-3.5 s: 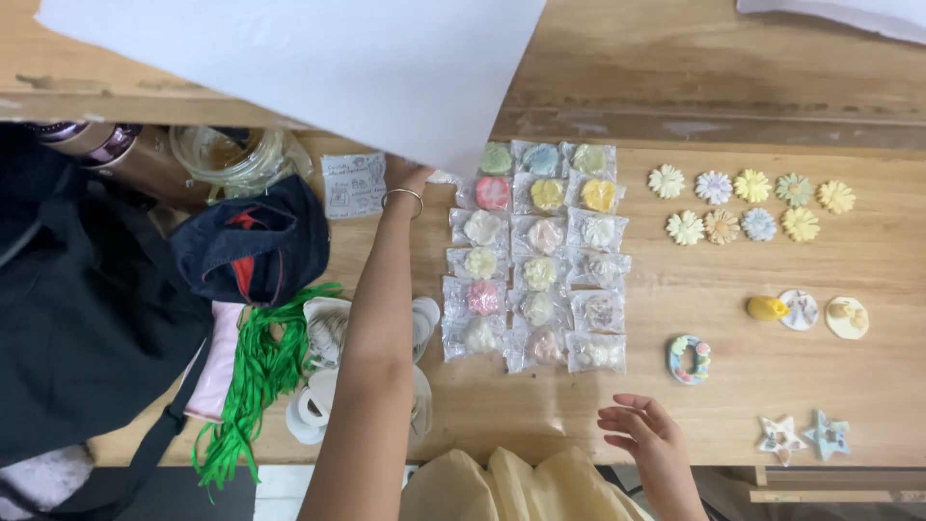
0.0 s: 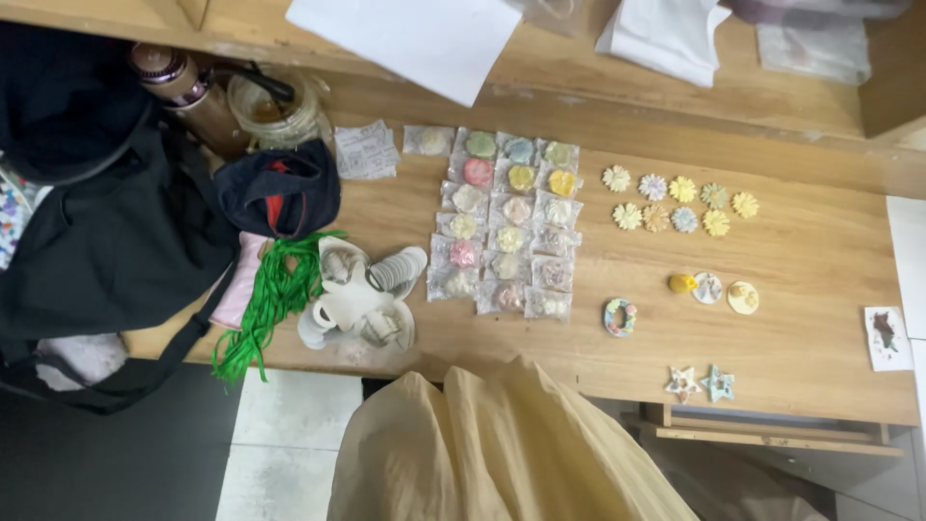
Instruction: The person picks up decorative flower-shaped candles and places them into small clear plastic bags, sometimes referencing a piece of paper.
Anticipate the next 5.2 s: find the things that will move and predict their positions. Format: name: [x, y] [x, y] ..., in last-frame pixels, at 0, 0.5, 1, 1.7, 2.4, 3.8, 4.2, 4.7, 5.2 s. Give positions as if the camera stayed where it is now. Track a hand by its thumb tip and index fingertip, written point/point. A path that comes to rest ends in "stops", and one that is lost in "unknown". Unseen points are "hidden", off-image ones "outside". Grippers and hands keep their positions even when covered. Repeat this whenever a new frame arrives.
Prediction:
small clear printed plastic bag: [366, 151] [366, 151] [366, 151] [366, 151] [356, 120] [493, 287] [498, 322] [489, 322] [501, 325]

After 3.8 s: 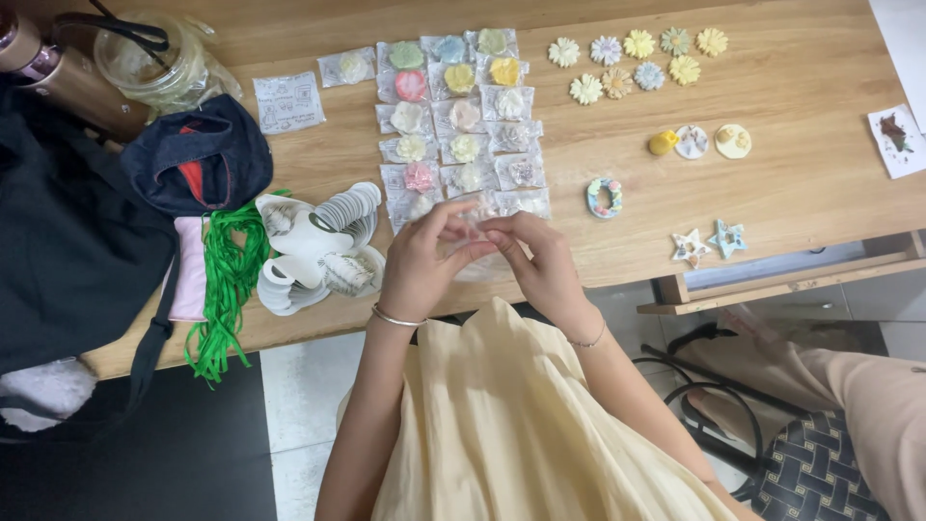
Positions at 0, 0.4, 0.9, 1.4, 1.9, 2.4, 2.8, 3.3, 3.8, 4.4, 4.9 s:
yellow molded candle: [663, 142] [663, 142] [663, 142] [663, 142] [663, 142] [663, 142] [663, 142] [663, 142] [667, 136] [536, 210] [497, 240]
small clear printed plastic bag: [475, 246] [490, 283] [482, 283] [495, 282] [514, 284] [534, 286] [537, 274] [491, 257] [493, 261] [480, 241] [470, 242]
left hand: [489, 248]/[458, 194] [478, 242]/[463, 240] [477, 238]/[483, 234] [490, 240]/[499, 228] [527, 277]/[538, 260] [528, 347]/[542, 237] [543, 329]/[549, 245] [516, 297]/[487, 234] [511, 293]/[485, 224] [487, 281]/[452, 201] [469, 280]/[446, 199]
right hand: [494, 236]/[489, 222] [475, 277]/[484, 237] [478, 288]/[481, 250] [484, 291]/[491, 266] [495, 310]/[488, 292] [513, 324]/[508, 310] [561, 281]/[548, 267] [647, 145]/[675, 142] [655, 137]/[659, 147] [544, 211]/[530, 206] [511, 240]/[505, 228]

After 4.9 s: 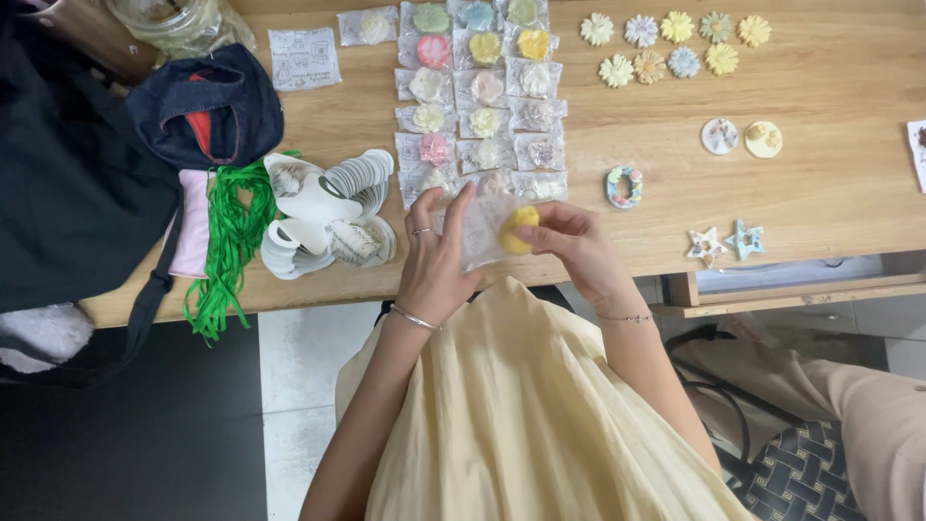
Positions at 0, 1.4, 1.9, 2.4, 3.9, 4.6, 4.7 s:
yellow molded candle: [518, 230] [504, 219] [477, 237] [463, 238] [516, 264] [529, 271] [527, 270]
small clear printed plastic bag: [486, 229] [517, 221] [512, 233] [482, 235] [516, 244] [521, 255] [519, 253]
left hand: [481, 267]/[466, 181] [511, 249]/[505, 216] [516, 260]/[510, 230] [488, 225]/[488, 213] [490, 242]/[455, 191] [532, 292]/[528, 236] [529, 289]/[519, 236]
right hand: [528, 229]/[523, 216] [534, 232]/[526, 225] [551, 226]/[510, 228] [596, 226]/[531, 218] [571, 211]/[560, 215] [566, 210]/[558, 215] [564, 210]/[556, 214]

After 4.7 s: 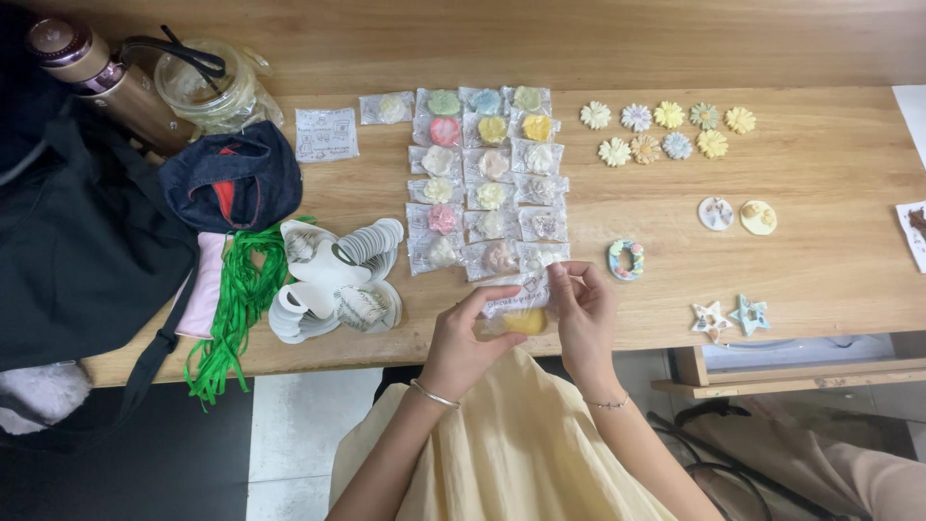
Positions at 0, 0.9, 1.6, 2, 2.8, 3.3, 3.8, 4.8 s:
yellow molded candle: [524, 321] [522, 322] [504, 304] [466, 284] [445, 267] [443, 270] [437, 270] [432, 276]
small clear printed plastic bag: [517, 307] [516, 311] [503, 302] [464, 284] [442, 268] [439, 271] stops
left hand: [526, 340]/[517, 291] [514, 336]/[514, 300] [501, 319]/[489, 290] [464, 293]/[461, 286] [448, 270]/[417, 273] [448, 273]/[402, 276] [456, 281]/[412, 276] [429, 287]/[413, 235]
right hand: [557, 269]/[550, 273] [537, 286]/[539, 274] [530, 301]/[516, 298] [519, 290]/[511, 290] [526, 301]/[518, 298] [524, 300]/[517, 300] [524, 299]/[515, 298] [447, 299]/[447, 265]

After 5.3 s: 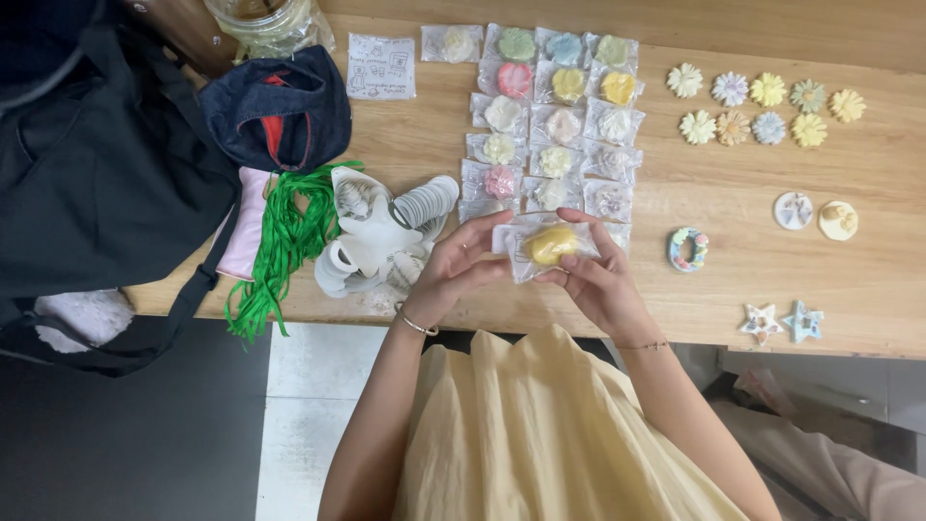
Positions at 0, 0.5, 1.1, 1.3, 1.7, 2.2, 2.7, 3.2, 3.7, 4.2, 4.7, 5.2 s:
yellow molded candle: [550, 245] [535, 262] [543, 260] [543, 251] [510, 208] [445, 85] [450, 73] stops
small clear printed plastic bag: [546, 245] [533, 260] [541, 260] [541, 251] [510, 212] [443, 86] [447, 73] stops
small clear printed plastic bag: [380, 67] [380, 67] [380, 67] [380, 67] [380, 67] [380, 67] [380, 67] [380, 67] [384, 69] [396, 39] [550, 231] [593, 236]
left hand: [500, 268]/[505, 215] [505, 266]/[519, 234] [498, 253]/[501, 226] [497, 253]/[504, 217] [512, 219]/[499, 202] [453, 86]/[438, 104] [457, 78]/[449, 96] [457, 75]/[449, 101] [396, 105]/[398, 93] [394, 52]/[380, 60] [542, 217]/[542, 198] [580, 282]/[570, 212]
right hand: [565, 258]/[562, 210] [547, 269]/[545, 239] [545, 281]/[556, 239] [541, 270]/[557, 230] [536, 250]/[553, 210] [562, 261]/[561, 253] [549, 262]/[547, 252] [546, 261]/[540, 256] [541, 264]/[536, 260] [551, 236]/[547, 225] [553, 224]/[569, 184] [561, 253]/[586, 217]

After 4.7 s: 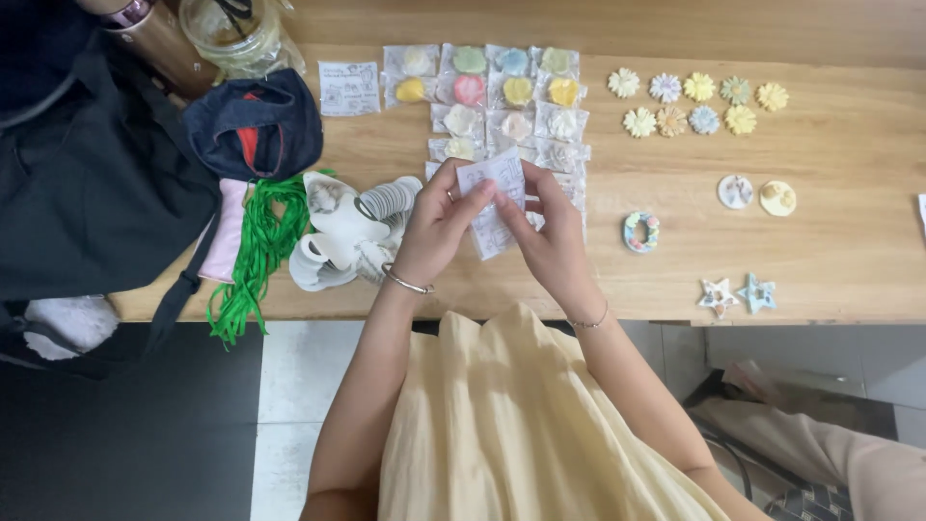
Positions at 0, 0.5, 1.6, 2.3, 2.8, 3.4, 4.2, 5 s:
small clear printed plastic bag: [493, 201] [533, 205] [525, 286] [526, 308] [580, 273] [585, 272] [565, 260] [561, 221]
round white decorated candle: [735, 191] [735, 191] [735, 191] [735, 191] [735, 191] [735, 191] [723, 179] [610, 231]
left hand: [490, 194]/[490, 178] [533, 255]/[519, 191] [533, 288]/[546, 197] [553, 304]/[551, 240] [550, 314]/[597, 225] [553, 304]/[588, 232] [548, 296]/[573, 223] [547, 265]/[560, 169]
right hand: [502, 201]/[513, 165] [512, 227]/[532, 194] [557, 294]/[552, 243] [547, 289]/[553, 288] [584, 268]/[567, 252] [610, 255]/[607, 250] [698, 179]/[741, 187] [615, 254]/[613, 215]

